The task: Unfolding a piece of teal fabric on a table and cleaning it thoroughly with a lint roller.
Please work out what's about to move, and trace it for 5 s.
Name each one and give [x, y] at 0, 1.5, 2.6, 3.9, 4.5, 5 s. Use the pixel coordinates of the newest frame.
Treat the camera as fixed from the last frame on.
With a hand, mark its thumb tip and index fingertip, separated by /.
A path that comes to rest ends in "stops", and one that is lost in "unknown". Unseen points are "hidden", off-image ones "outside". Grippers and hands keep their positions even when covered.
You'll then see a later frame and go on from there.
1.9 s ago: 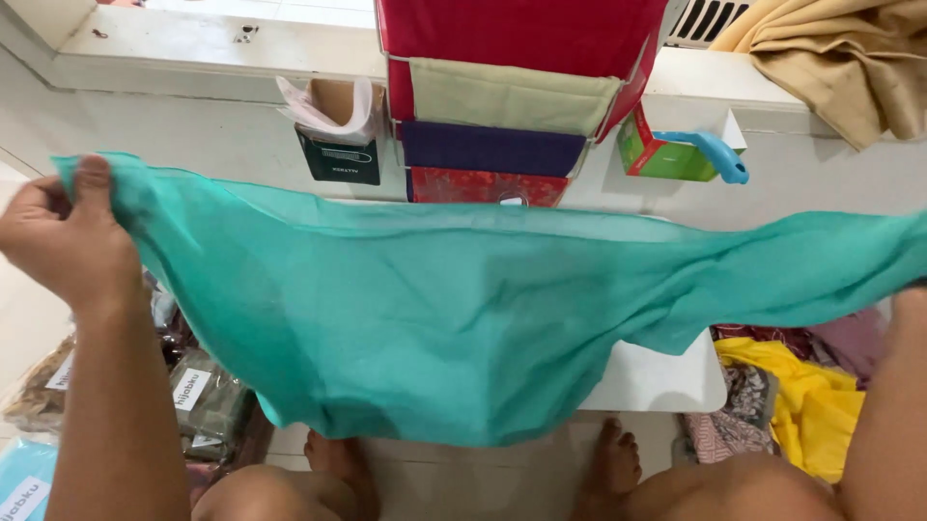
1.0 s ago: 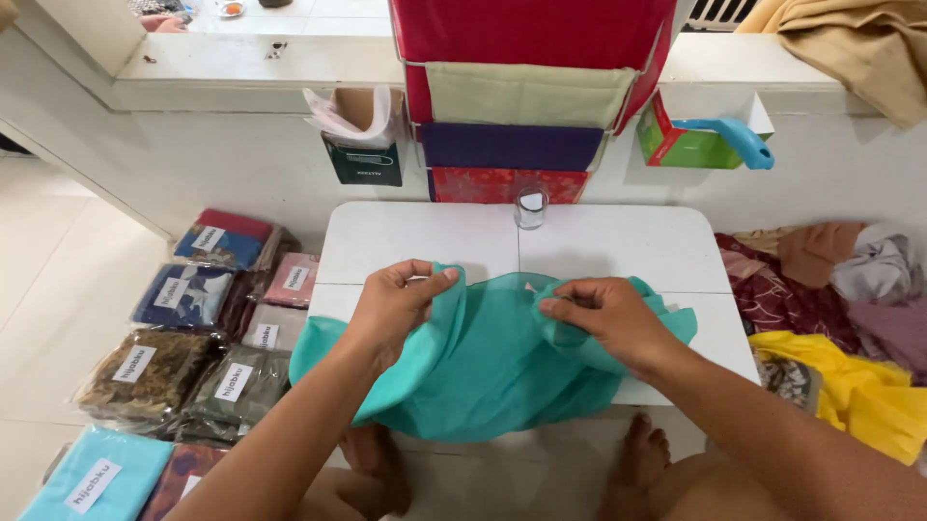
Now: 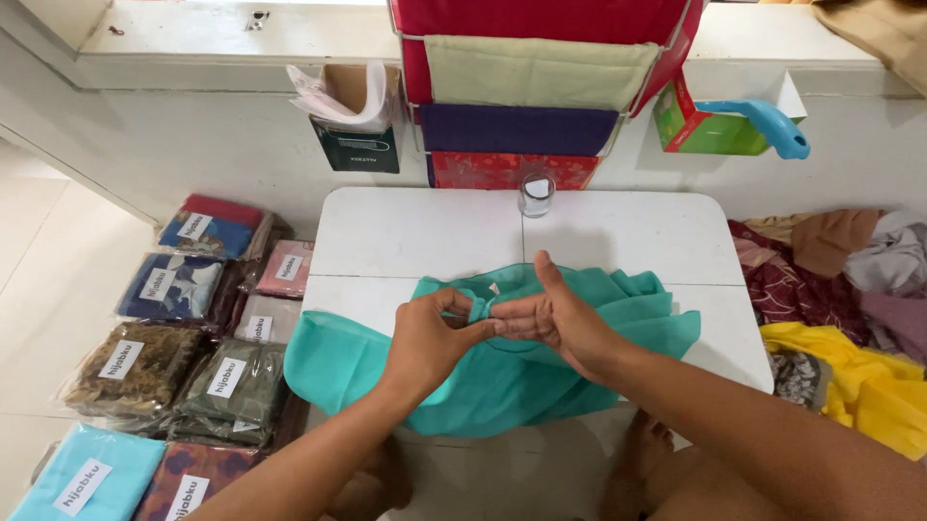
teal fabric: [492, 369] [394, 348] [456, 370] [355, 260] [386, 263] [393, 253]
right hand: [547, 248]/[493, 308] [603, 304]/[617, 316] [677, 306]/[684, 290] [635, 301]/[607, 309] [670, 273]/[658, 260] [672, 239]/[665, 256]

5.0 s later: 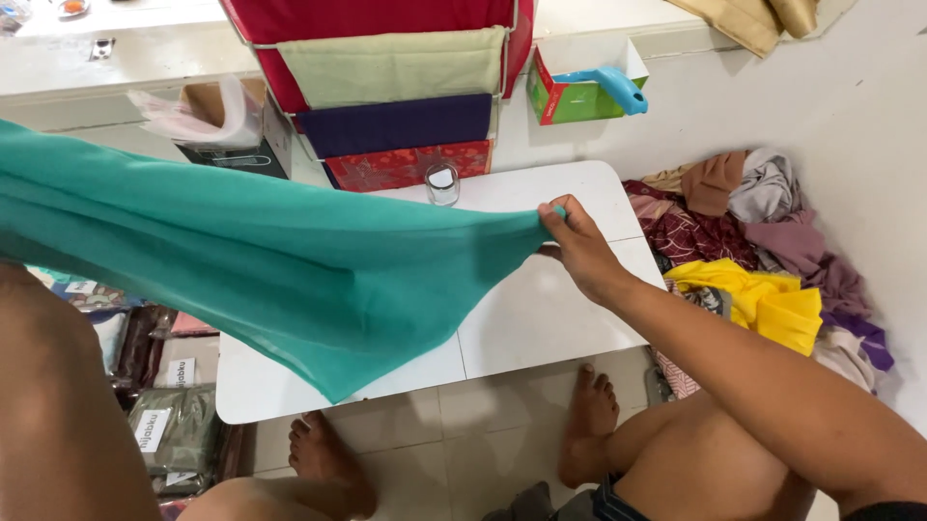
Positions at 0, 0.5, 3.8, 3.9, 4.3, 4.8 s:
teal fabric: [290, 260] [280, 270] [366, 273] [364, 278] [370, 283] [395, 411]
right hand: [546, 204]/[545, 220] [538, 234]/[535, 236] [641, 152]/[638, 134] [635, 166]/[630, 148] [643, 170]/[639, 155] [774, 283]/[750, 277]

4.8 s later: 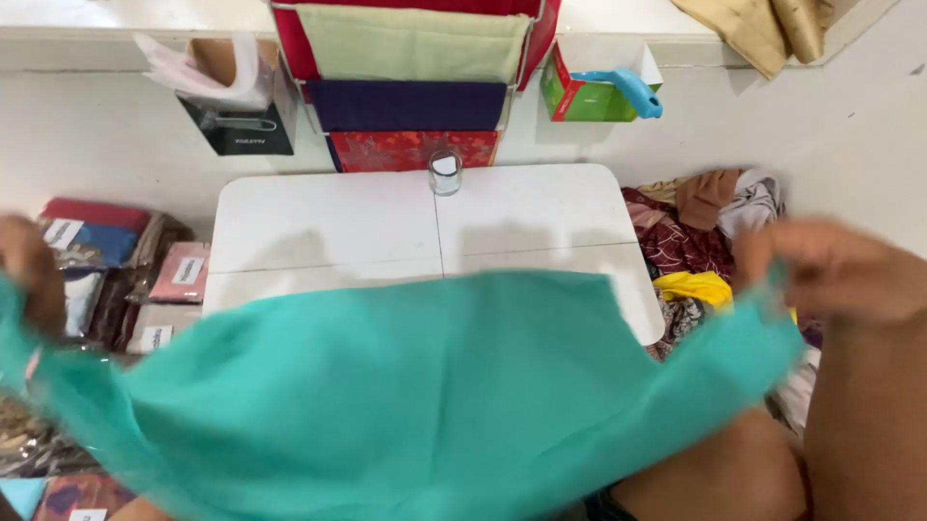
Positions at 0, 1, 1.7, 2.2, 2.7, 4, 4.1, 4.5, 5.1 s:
teal fabric: [398, 398] [410, 180] [385, 207] [415, 317] [415, 295] [420, 271] stops
blue-handled lint roller: [626, 85] [626, 85] [626, 85] [626, 85] [626, 85] [626, 85] [626, 85] [626, 85] [597, 72]
left hand: [21, 167]/[37, 168] outside [30, 245]/[30, 232] [209, 328]/[216, 332] [249, 237]/[245, 235] [347, 312]/[332, 259] [344, 335]/[325, 271] [334, 351]/[312, 283] [334, 279]/[334, 249]
right hand: [778, 296]/[755, 288] outside [725, 203]/[710, 198] [631, 303]/[620, 302] [580, 234]/[575, 228] [502, 277]/[515, 221] [504, 300]/[516, 240] [515, 294]/[522, 239] [612, 97]/[629, 51]

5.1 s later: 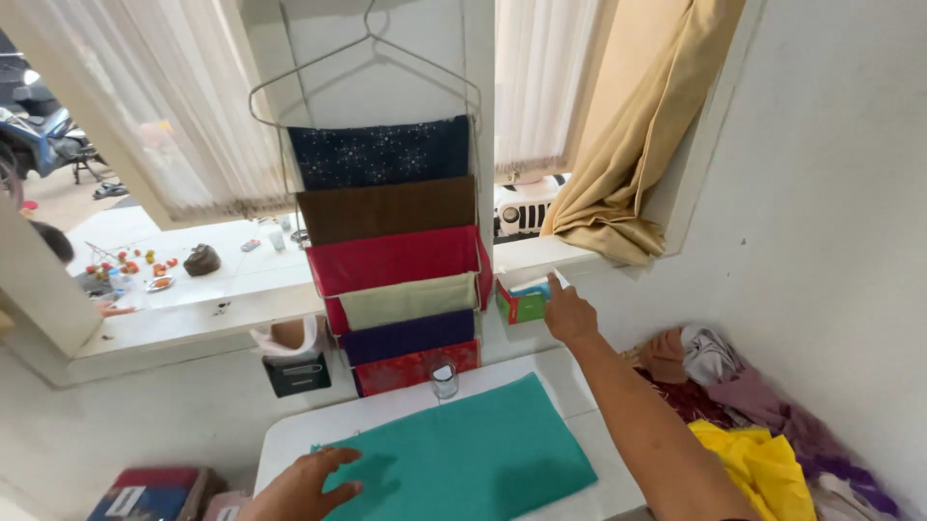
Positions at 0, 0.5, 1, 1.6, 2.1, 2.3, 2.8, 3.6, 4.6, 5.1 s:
blue-handled lint roller: [536, 288] [541, 429] [547, 430] [560, 442] [538, 391] [530, 376] [591, 478] [557, 462] [500, 471] outside
left hand: [355, 489]/[354, 462] [386, 497]/[379, 465] outside/[351, 513] outside/[350, 520] outside/[346, 520] outside/[345, 519] outside/[334, 520] outside outside outside
right hand: [551, 302]/[553, 272] [569, 451]/[564, 424] [561, 453]/[561, 427] [579, 475]/[578, 446] [552, 412]/[552, 391] [544, 394]/[544, 376] [623, 514]/[610, 478] [591, 461]/[569, 446] [526, 469]/[509, 458] outside

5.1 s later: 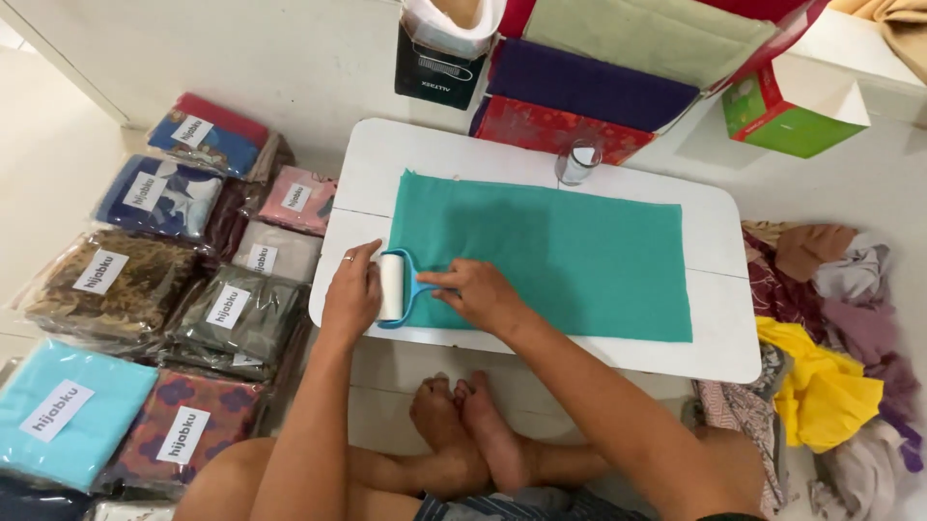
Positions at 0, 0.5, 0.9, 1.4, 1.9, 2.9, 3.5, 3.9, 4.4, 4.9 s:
blue-handled lint roller: [401, 287] [600, 286] [665, 278] [448, 243] [528, 244] [495, 207] [510, 205] [703, 246] [674, 290] [676, 238]
left hand: [372, 273]/[382, 244] [421, 302]/[424, 271] [416, 302]/[419, 272] [390, 281]/[383, 232] [397, 305]/[409, 268] [417, 287]/[399, 248] [423, 299]/[421, 274] [416, 300]/[418, 273] [447, 312]/[436, 264] [447, 306]/[434, 260]
right hand: [439, 295]/[422, 279] [636, 300]/[626, 279] [703, 294]/[693, 273] [479, 244]/[465, 232] [562, 253]/[550, 236] [524, 207]/[510, 195] [546, 213]/[534, 197] [736, 248]/[720, 233] [678, 323]/[692, 297] [675, 273]/[687, 249]

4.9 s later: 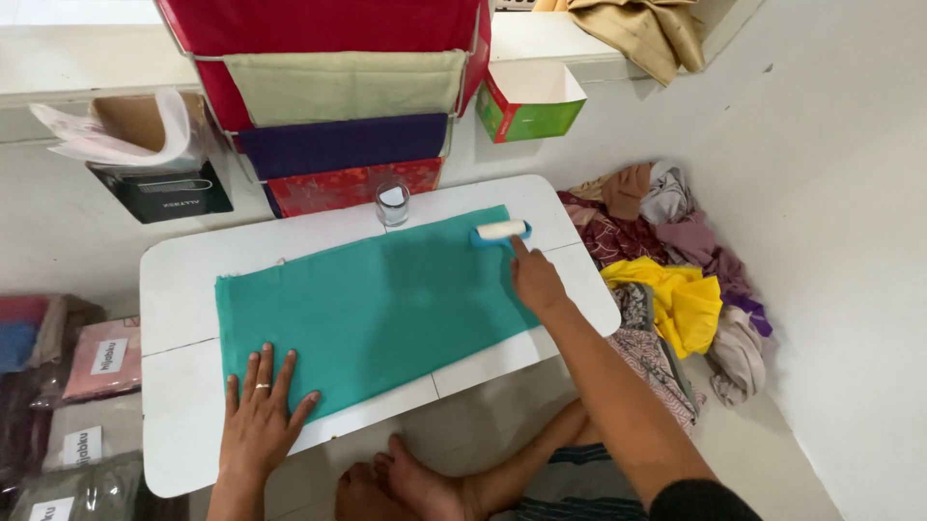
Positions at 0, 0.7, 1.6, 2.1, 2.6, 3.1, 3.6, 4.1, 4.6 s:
blue-handled lint roller: [503, 234] [501, 229] [421, 348] [543, 306] [314, 366] [368, 286] [255, 298] [333, 283] [517, 231]
left hand: [315, 396]/[285, 355] [299, 403]/[262, 365] [291, 405]/[258, 371] [282, 406]/[244, 373] [218, 412]/[194, 369] [288, 397]/[257, 364] [300, 405]/[274, 371] [304, 411]/[276, 376] [305, 410]/[268, 373]
right hand: [515, 265]/[517, 239] [517, 256]/[515, 232] [464, 341]/[439, 333] [573, 306]/[552, 293] [354, 358]/[328, 353] [404, 287]/[382, 278] [299, 288]/[271, 282] [373, 278]/[345, 269] [550, 225]/[525, 218]

